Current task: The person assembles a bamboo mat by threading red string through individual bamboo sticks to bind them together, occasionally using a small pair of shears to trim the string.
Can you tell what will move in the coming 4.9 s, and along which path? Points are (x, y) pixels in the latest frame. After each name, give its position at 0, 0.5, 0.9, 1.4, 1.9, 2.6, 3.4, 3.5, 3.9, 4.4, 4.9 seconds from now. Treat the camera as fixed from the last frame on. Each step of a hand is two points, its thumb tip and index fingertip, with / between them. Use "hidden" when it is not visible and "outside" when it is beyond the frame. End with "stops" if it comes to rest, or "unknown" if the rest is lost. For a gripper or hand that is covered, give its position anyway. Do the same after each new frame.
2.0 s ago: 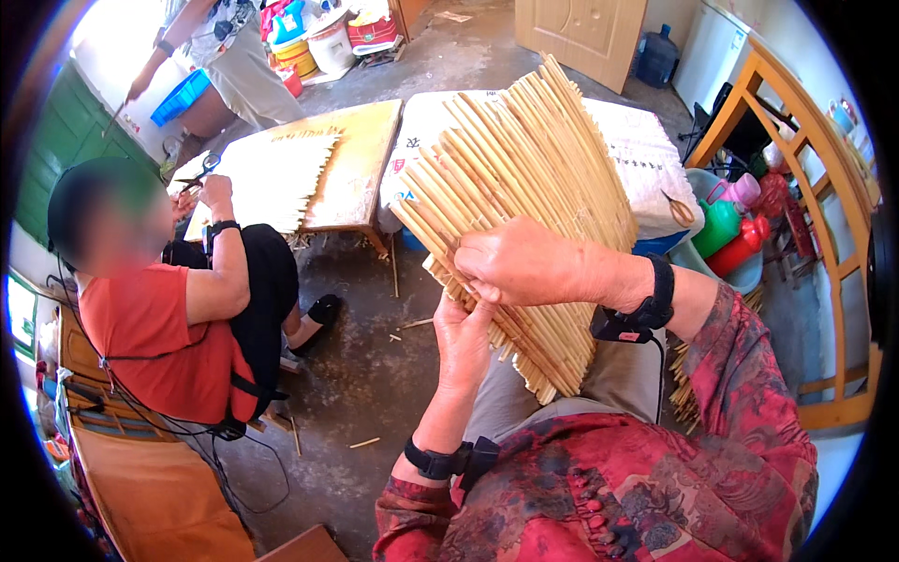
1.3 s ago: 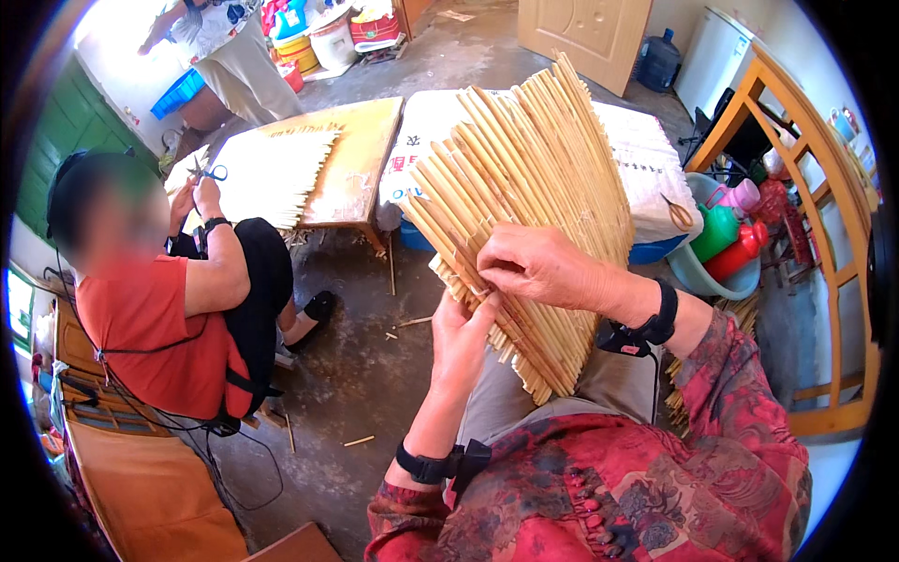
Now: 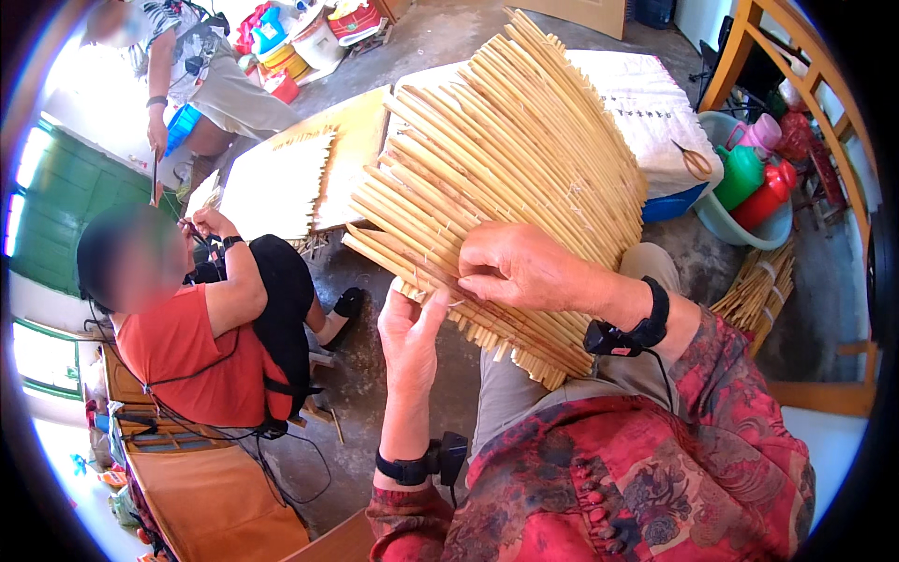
bamboo stick mat: (506, 185) (504, 187) (499, 189) (513, 207) (601, 211) (677, 256) (585, 255) (581, 259) (573, 256) (577, 242) (546, 239)
left hand: (439, 290)/(421, 259) (444, 291)/(433, 270) (446, 294)/(433, 274) (494, 321)/(461, 267) (575, 337)/(554, 291) (631, 391)/(659, 374) (574, 372)/(580, 361) (577, 372)/(583, 361) (557, 369)/(563, 363) (568, 374)/(565, 354) (498, 372)/(499, 351)
right hand: (468, 284)/(478, 274) (481, 313)/(489, 309) (477, 285)/(471, 269) (514, 267)/(515, 259) (675, 225)/(635, 203) (715, 373)/(700, 307) (636, 381)/(626, 354) (632, 382)/(621, 355) (623, 378)/(610, 358) (691, 306)/(690, 307) (687, 162)/(687, 157)

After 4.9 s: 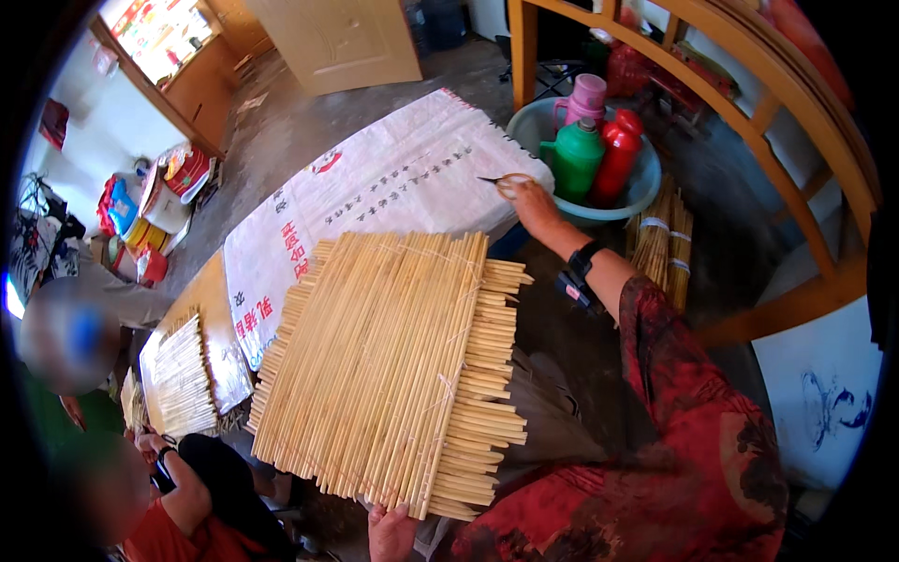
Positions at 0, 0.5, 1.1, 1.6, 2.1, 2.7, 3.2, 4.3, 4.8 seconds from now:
bamboo stick mat: (386, 368) (383, 370) (364, 395) (365, 399) (365, 398) (366, 397) (367, 396) (370, 392) (378, 386)
small copper-handled shears: (508, 183) (501, 181) (438, 449) (437, 457) (438, 455) (436, 461) (433, 465) (447, 459) (450, 451)
left hand: (398, 505)/(392, 485) (420, 490)/(420, 468) (417, 486)/(417, 453) (420, 487)/(415, 455) (419, 485)/(414, 455) (420, 484)/(415, 454) (418, 482)/(413, 454) (413, 492)/(398, 488) (408, 476)/(402, 477)
right hand: (508, 193)/(508, 185) (500, 186)/(496, 174) (478, 445)/(434, 440) (475, 454)/(429, 448) (475, 451)/(431, 445) (467, 457)/(433, 446) (463, 461)/(432, 449) (477, 457)/(448, 444) (470, 453)/(449, 434)

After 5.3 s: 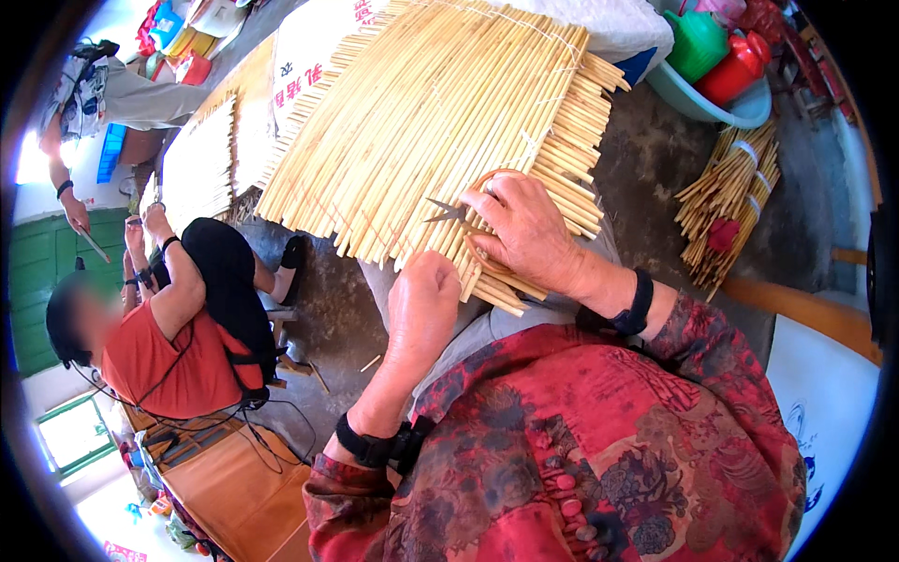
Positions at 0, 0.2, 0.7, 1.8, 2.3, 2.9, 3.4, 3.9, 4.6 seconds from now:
bamboo stick mat: (438, 133) (441, 131) (439, 133) (437, 133) (437, 133) (439, 133) (440, 133) (426, 149) (437, 136)
small copper-handled shears: (471, 215) (471, 214) (469, 214) (468, 213) (469, 214) (470, 213) (471, 209) (535, 179) (627, 31)
red binding string: hidden hidden hidden hidden hidden (448, 278) (453, 309) (448, 301) hidden
left hand: (449, 274)/(445, 275) (451, 283)/(447, 283) (455, 269)/(436, 276) (450, 276)/(437, 282) (453, 299)/(446, 296) (449, 277)/(448, 287) (440, 355)/(449, 350) (411, 297)/(425, 284) (427, 286)/(437, 267)
right hand: (478, 238)/(466, 195) (477, 238)/(468, 194) (473, 237)/(463, 194) (475, 235)/(465, 193) (472, 238)/(464, 196) (472, 236)/(463, 192) (474, 233)/(463, 191) (515, 186)/(515, 151) (625, 33)/(626, 24)

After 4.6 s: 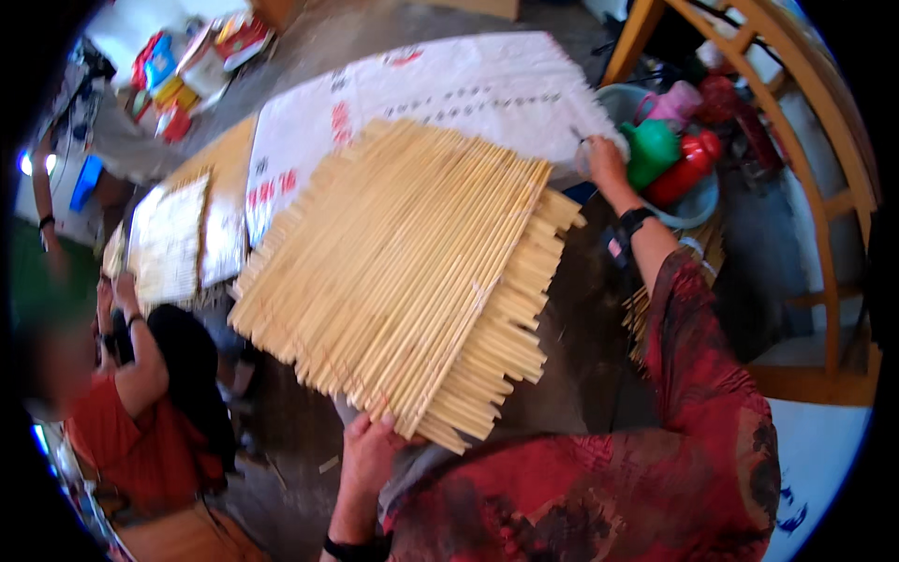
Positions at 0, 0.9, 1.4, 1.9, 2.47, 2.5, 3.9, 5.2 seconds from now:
bamboo stick mat: (400, 274) (382, 301) (367, 299) (364, 296) (364, 299) (364, 299) (375, 288) (365, 292)
red binding string: hidden (420, 402) (424, 400) (426, 396) hidden hidden (412, 382) (407, 410)
left hand: (388, 416)/(397, 396) (417, 408)/(418, 375) (423, 405)/(424, 372) (423, 400)/(422, 370) (426, 398)/(425, 367) (426, 397)/(425, 366) (381, 392)/(383, 392) (420, 441)/(419, 427)
right hand: (585, 150)/(586, 140) (442, 403)/(436, 396) (442, 396)/(437, 391) (445, 391)/(442, 383) (442, 397)/(438, 392) (441, 397)/(438, 392) (458, 382)/(450, 374) (408, 392)/(406, 384)

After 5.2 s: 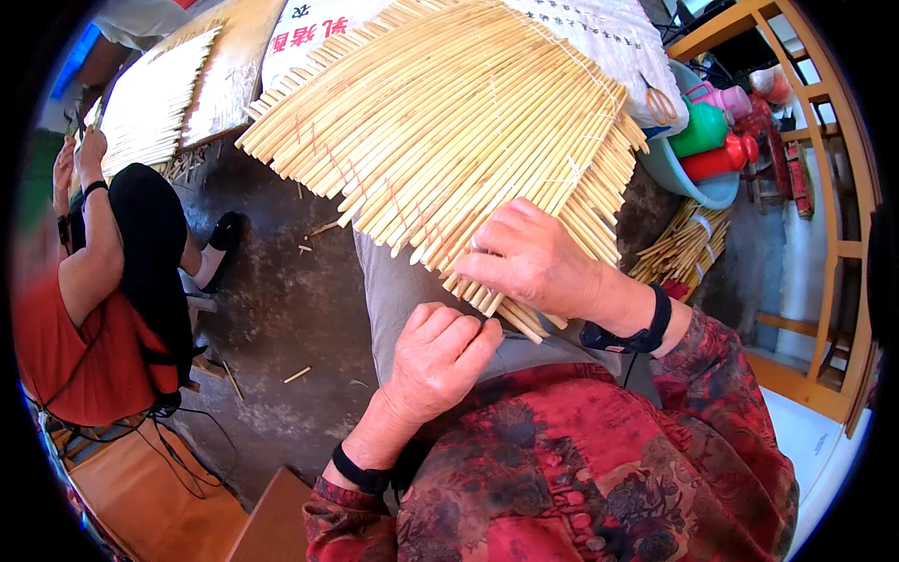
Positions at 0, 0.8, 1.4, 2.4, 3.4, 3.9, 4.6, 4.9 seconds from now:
bamboo stick mat: (457, 140) (446, 147) (447, 136) outside outside (415, 62) (427, 113) (416, 95)
red binding string: (478, 302) (473, 264) hidden hidden hidden hidden hidden hidden
left hand: (483, 346)/(493, 325) (455, 319)/(462, 296) (454, 288)/(464, 261) (545, 129)/(541, 118) (554, 10)/outside (449, 195)/(434, 182) (438, 254)/(426, 239) (469, 235)/(460, 224)
right hand: (481, 278)/(486, 266) (519, 212)/(522, 208) (481, 265)/(490, 260) (720, 100)/(702, 18) (665, 74)/outside (516, 264)/(494, 202) (473, 211)/(480, 202) (527, 172)/(527, 161)

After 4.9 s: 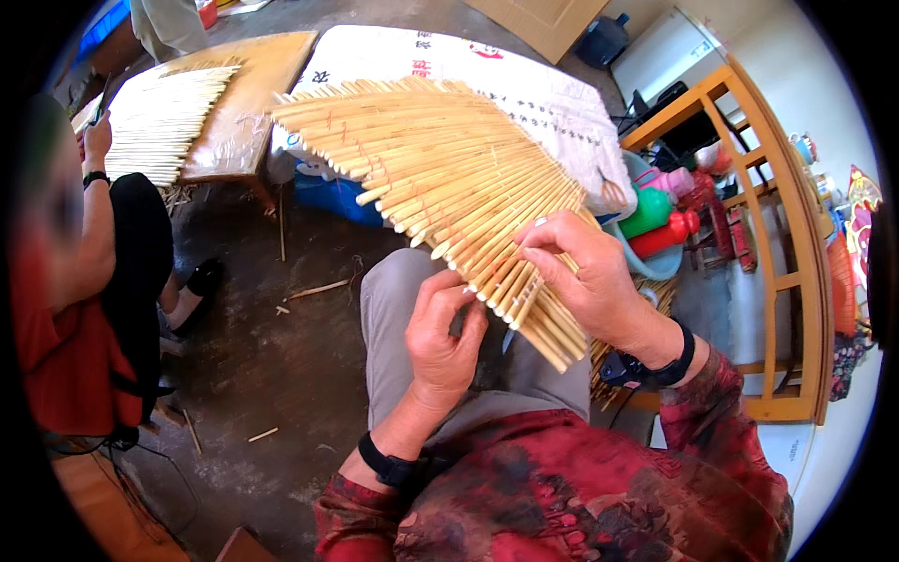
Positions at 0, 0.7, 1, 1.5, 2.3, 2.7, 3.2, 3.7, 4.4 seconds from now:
bamboo stick mat: (449, 185) (529, 81) (549, 71) (552, 62) (536, 83) (525, 72) (484, 203) (476, 216) (462, 210)
left hand: (475, 301)/(472, 291) (624, 180)/(611, 134) (641, 148)/(631, 97) (647, 137)/(637, 97) (595, 158)/(596, 144) (576, 167)/(580, 154) (451, 293)/(453, 275) (435, 333)/(445, 308) (444, 330)/(442, 306)
right hand: (531, 251)/(532, 244) (675, 98)/(663, 102) (679, 72)/(664, 77) (679, 62)/(666, 71) (653, 190)/(661, 110) (639, 228)/(654, 159) (509, 354)/(509, 312) (496, 339)/(482, 317) (481, 324)/(463, 295)

